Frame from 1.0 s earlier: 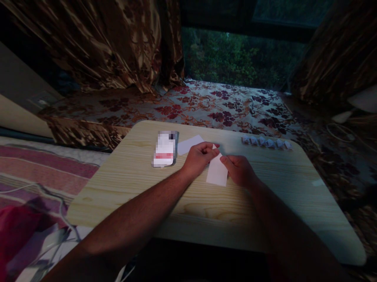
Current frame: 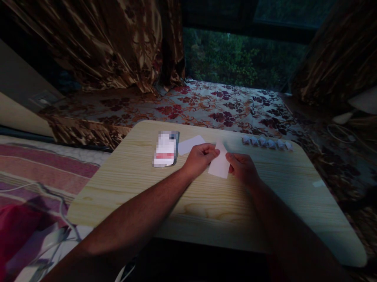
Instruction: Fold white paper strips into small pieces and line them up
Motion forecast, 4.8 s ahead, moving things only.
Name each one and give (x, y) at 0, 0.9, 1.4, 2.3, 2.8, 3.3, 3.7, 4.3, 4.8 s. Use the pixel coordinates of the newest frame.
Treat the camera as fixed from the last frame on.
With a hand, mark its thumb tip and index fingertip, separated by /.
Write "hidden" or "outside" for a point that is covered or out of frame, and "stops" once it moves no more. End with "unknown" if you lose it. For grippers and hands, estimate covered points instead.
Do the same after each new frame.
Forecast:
white paper strip: (220, 161) (220, 168) (220, 170) (217, 169) (217, 172) (219, 170) (220, 171) stops
left hand: (221, 152)/(220, 153) (221, 160)/(225, 150) (221, 160)/(225, 152) (221, 161)/(224, 153) (222, 158)/(222, 157) (223, 159)/(222, 157) (225, 159)/(222, 159) (226, 159)/(223, 160) (226, 159)/(221, 162)
right hand: (227, 154)/(230, 171) (226, 160)/(225, 157) (228, 160)/(225, 157) (227, 160)/(223, 157) (229, 163)/(223, 160) (227, 159)/(227, 157) (225, 162)/(225, 158) (222, 163)/(226, 160) (222, 163)/(226, 162)

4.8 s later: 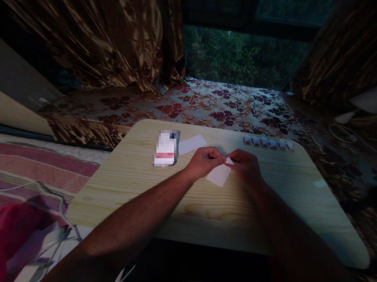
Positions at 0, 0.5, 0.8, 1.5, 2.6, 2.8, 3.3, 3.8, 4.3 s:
white paper strip: (220, 173) (220, 172) (221, 161) (224, 164) stops
left hand: (227, 159)/(223, 162) (226, 158)/(221, 159) (221, 151)/(219, 146) (224, 155)/(220, 150) (223, 155)/(220, 152) (223, 155)/(220, 152) (225, 157)/(223, 154) (226, 156)/(223, 152) (224, 155)/(221, 156)
right hand: (224, 162)/(228, 161) (226, 156)/(224, 158) (230, 152)/(231, 153) (226, 157)/(229, 151) (225, 158)/(226, 160) stops

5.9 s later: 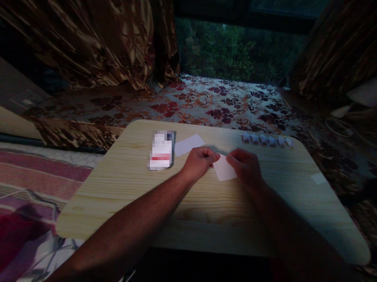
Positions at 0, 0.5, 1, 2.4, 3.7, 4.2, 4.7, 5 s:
white paper strip: (224, 168) (226, 166) (225, 165) (216, 162) (220, 167) (220, 167) (220, 170) (220, 172)
left hand: (220, 155)/(217, 161) (222, 157)/(217, 162) (220, 156)/(216, 162) (213, 151)/(212, 156) (219, 157)/(218, 161) (219, 158)/(219, 161) (220, 159)/(220, 162) (220, 161)/(220, 164)

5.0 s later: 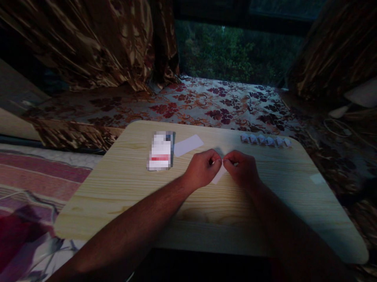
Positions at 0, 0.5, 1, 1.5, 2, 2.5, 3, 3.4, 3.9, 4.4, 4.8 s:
white paper strip: (219, 172) (218, 175) (217, 175) (218, 171) (219, 170) (219, 171) (219, 170) (216, 163) (216, 172) (220, 174) (220, 162)
left hand: (219, 161)/(219, 165) (217, 163)/(218, 167) (217, 162)/(219, 166) (216, 161)/(219, 162) (216, 160)/(218, 162) (217, 160)/(217, 163) (217, 159)/(217, 162) (216, 153)/(213, 154) (223, 159)/(222, 154) (223, 160)/(220, 159) (216, 154)/(211, 146)
right hand: (227, 161)/(224, 163) (225, 163)/(224, 165) (225, 162)/(224, 166) (226, 161)/(225, 163) (227, 161)/(226, 163) (227, 161)/(225, 164) (228, 161)/(228, 165) (225, 161)/(226, 164) (224, 166)/(226, 170) (225, 164)/(226, 169) (222, 162)/(224, 162)

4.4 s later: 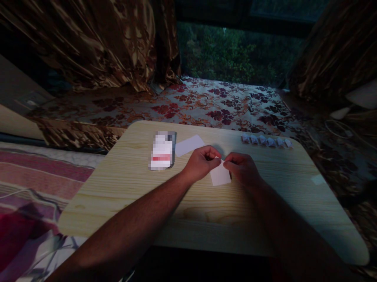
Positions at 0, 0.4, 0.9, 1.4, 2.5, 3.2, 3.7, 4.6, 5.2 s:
white paper strip: (220, 174) (220, 162) (224, 158) (223, 153) (227, 156) (226, 157) (226, 162) stops
left hand: (223, 160)/(220, 158) (216, 154)/(211, 146) (221, 157)/(218, 156) (220, 156)/(218, 149) (226, 160)/(225, 156) (223, 158)/(222, 158) (223, 160)/(223, 159) (228, 163)/(225, 160) (226, 162)/(224, 160)
right hand: (225, 164)/(226, 168) (223, 161)/(225, 162) (228, 155)/(229, 155) (234, 150)/(233, 153) (227, 158)/(235, 154) (224, 160)/(233, 154) (228, 154)/(227, 157) stops

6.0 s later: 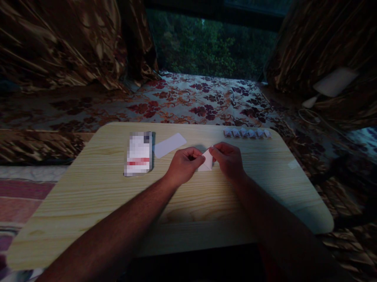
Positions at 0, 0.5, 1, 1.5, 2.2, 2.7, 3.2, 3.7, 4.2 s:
left hand: (205, 158)/(203, 161) (205, 159)/(204, 161) (205, 158)/(203, 160) (207, 159)/(205, 162) (207, 159)/(204, 162) (205, 160)/(203, 164) (204, 158)/(201, 161) (201, 155)/(197, 159) (199, 153)/(196, 157)
right hand: (210, 149)/(210, 155) (211, 149)/(210, 154) (211, 149)/(210, 154) (213, 148)/(211, 151) (213, 149)/(213, 153) (212, 150)/(213, 157) (208, 152)/(210, 159) (206, 155)/(208, 162) (205, 156)/(208, 166)

